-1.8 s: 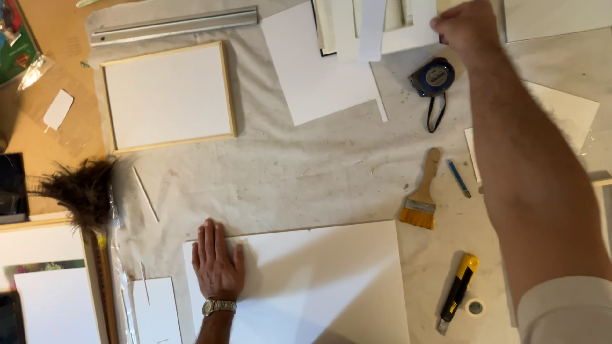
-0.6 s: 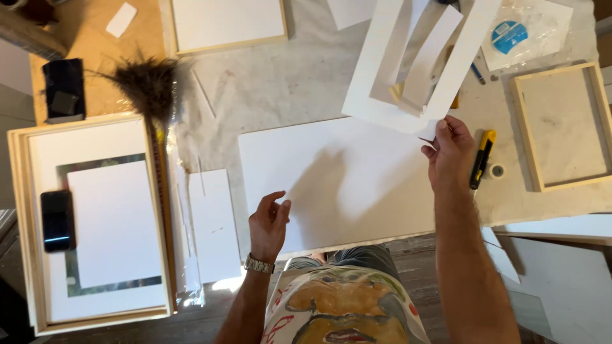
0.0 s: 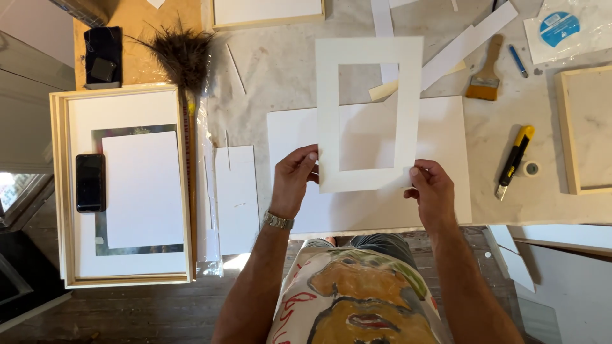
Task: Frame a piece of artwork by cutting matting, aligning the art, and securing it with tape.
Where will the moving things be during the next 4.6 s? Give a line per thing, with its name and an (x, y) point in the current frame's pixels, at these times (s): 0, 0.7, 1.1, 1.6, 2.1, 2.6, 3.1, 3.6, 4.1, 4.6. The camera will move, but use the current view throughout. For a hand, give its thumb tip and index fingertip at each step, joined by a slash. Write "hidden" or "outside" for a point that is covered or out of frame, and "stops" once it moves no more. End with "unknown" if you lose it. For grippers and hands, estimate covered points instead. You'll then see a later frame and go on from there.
white window mat: (368, 115) (338, 128) (320, 138) (329, 158) (341, 182) (379, 137) (361, 173) (357, 177) (351, 186) (346, 188)
left hand: (311, 155)/(318, 148) (279, 194)/(284, 186) (259, 215)/(262, 207) (263, 234)/(267, 227) (278, 249)/(281, 243) (312, 249)/(316, 252) (308, 243)/(311, 242) (307, 202)/(300, 191) (301, 198)/(298, 190) (298, 197)/(299, 189)
right hand: (415, 171)/(413, 165) (386, 176)/(383, 166) (369, 194)/(361, 187) (367, 221)/(362, 213) (374, 233)/(372, 225) (414, 185)/(408, 175) (373, 216)/(374, 215) (412, 183)/(419, 178) (411, 182)/(414, 174) (412, 181)/(413, 175)

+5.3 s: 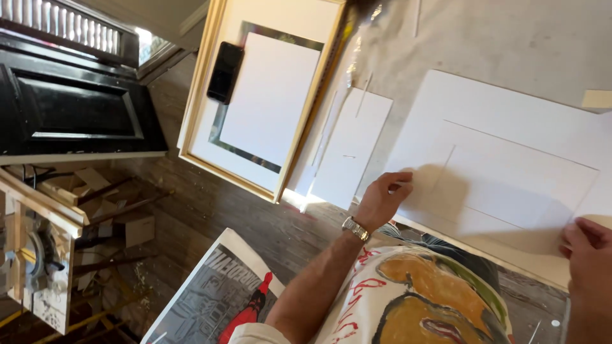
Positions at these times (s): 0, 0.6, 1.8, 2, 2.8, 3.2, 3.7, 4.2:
white window mat: (507, 186) (471, 177) stops
feather duster with wooden handle: (335, 53) (335, 53) (335, 53) (335, 53) (335, 53) (335, 53) (335, 53) (321, 107)
white paper sheet: (270, 98) (270, 98) (270, 98) (272, 92) (205, 66) (271, 97) stops
green photo print: (266, 97) (266, 97) (266, 97) (267, 91) (211, 70) (269, 98) stops
left hand: (410, 186)/(410, 176) (307, 169)/(307, 164) (262, 156)/(253, 133) (261, 156)/(253, 133) (195, 105)/(173, 65) (285, 136)/(288, 120) (271, 178)/(272, 150) (247, 173)/(269, 164)
right hand: (574, 225)/(580, 220) (520, 164)/(523, 157) (288, 43)/(301, 35) (286, 41)/(308, 38) (293, 18)/(294, 31) (314, 143)/(318, 139) (287, 185)/(293, 183) (278, 193)/(285, 189)

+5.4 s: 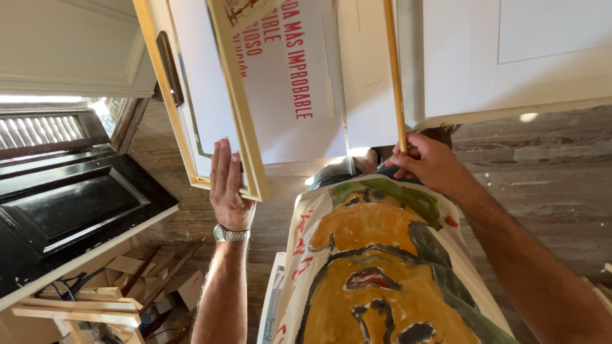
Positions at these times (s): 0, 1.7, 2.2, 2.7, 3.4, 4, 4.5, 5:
small cream art card with red drawing: (251, 11) hidden (184, 93) (248, 99) (239, 101) (247, 114) (250, 118) (296, 77)
clear plastic sleeve: hidden hidden (292, 93) (307, 97) (296, 92) (300, 101) (300, 105) (277, 104)
feather duster with wooden handle: (392, 48) outside stops
stack of wooden picture frames: (201, 81) (250, 85) (247, 72) stops
black smartphone: (170, 69) (184, 75) stops
white paper sheet: (206, 72) (273, 70) stops
green photo print: (203, 76) (260, 67) stops
left hand: (245, 169)/(239, 151) (292, 161)/(297, 150) (220, 156)/(192, 110) (260, 118)/(262, 121) (254, 101)/(262, 100) (262, 109)/(266, 108) (260, 112)/(270, 111) (209, 102)/(224, 94)

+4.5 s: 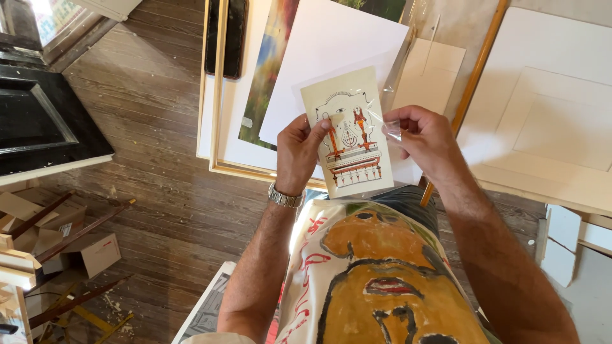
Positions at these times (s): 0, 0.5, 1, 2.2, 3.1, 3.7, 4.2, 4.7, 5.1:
white window mat: (566, 129) (566, 129) (566, 129) (566, 129) outside outside outside (596, 118) (596, 118)
small cream art card with red drawing: (348, 134) (395, 111) (458, 106) outside outside outside outside outside outside
clear plastic sleeve: (344, 119) (319, 108) (269, 51) (280, 89) stops
left hand: (327, 119)/(329, 119) (272, 86)/(286, 83) (268, 68)/(262, 45) (489, 154)/(506, 146) (569, 196)/(587, 165) outside (525, 111)/(518, 96) (517, 124)/(520, 114) outside
right hand: (387, 128)/(386, 122) (424, 111)/(424, 112) (486, 114)/(485, 116) outside outside outside outside outside outside

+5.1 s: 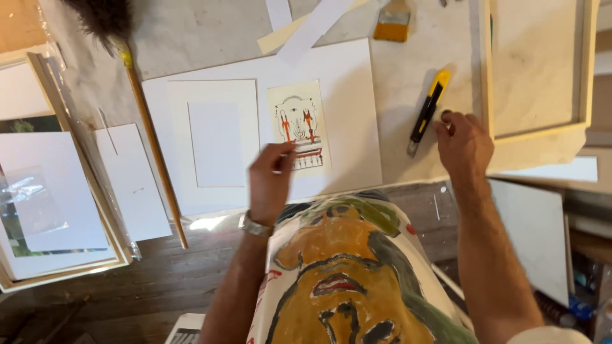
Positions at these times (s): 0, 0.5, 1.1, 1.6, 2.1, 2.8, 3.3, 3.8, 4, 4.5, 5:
small white tape roll: (446, 122) (339, 157) (279, 172) (265, 185) (264, 196) (264, 198) (258, 187) (260, 183) (264, 183) (269, 197) (267, 203)
left hand: (293, 153)/(293, 145) (336, 171)/(332, 145) (281, 181)/(271, 150) (264, 194)/(254, 166) (261, 204)/(253, 182) (261, 208)/(255, 183) (262, 198)/(250, 183) (263, 192)/(261, 186) (263, 193)/(260, 185) (266, 194)/(270, 173) (264, 201)/(276, 182)
right hand: (435, 124)/(444, 119) (351, 174)/(361, 146) (287, 179)/(279, 157) (277, 190)/(267, 169) (272, 203)/(266, 180) (275, 202)/(268, 183) (275, 192)/(272, 182) (280, 182)/(279, 186) (289, 180)/(285, 186) (282, 194)/(277, 196) (275, 210)/(275, 206)

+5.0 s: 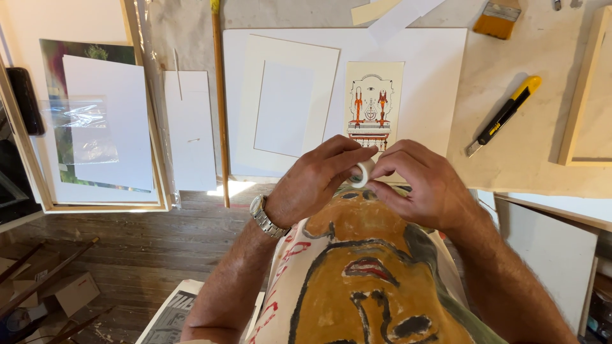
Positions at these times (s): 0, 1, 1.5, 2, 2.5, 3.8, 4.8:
small white tape roll: (361, 172) (367, 155) (371, 159) (373, 173) (383, 176) (391, 153) (399, 156)
yellow and black utility knife: (506, 114) (506, 114) (506, 114) (506, 114) (506, 114) (464, 164) (450, 172)
left hand: (359, 169)/(376, 152) (362, 170)/(365, 146) (364, 166)/(383, 157) (376, 182)/(381, 160) (390, 184)/(393, 169) (400, 162)/(405, 143) (411, 160)/(424, 139)
right hand: (370, 181)/(373, 175) (377, 167)/(390, 152) (383, 172)/(390, 169) (384, 185)/(395, 185) (403, 178)/(413, 173) (463, 171)/(464, 159) (454, 184)/(451, 171)

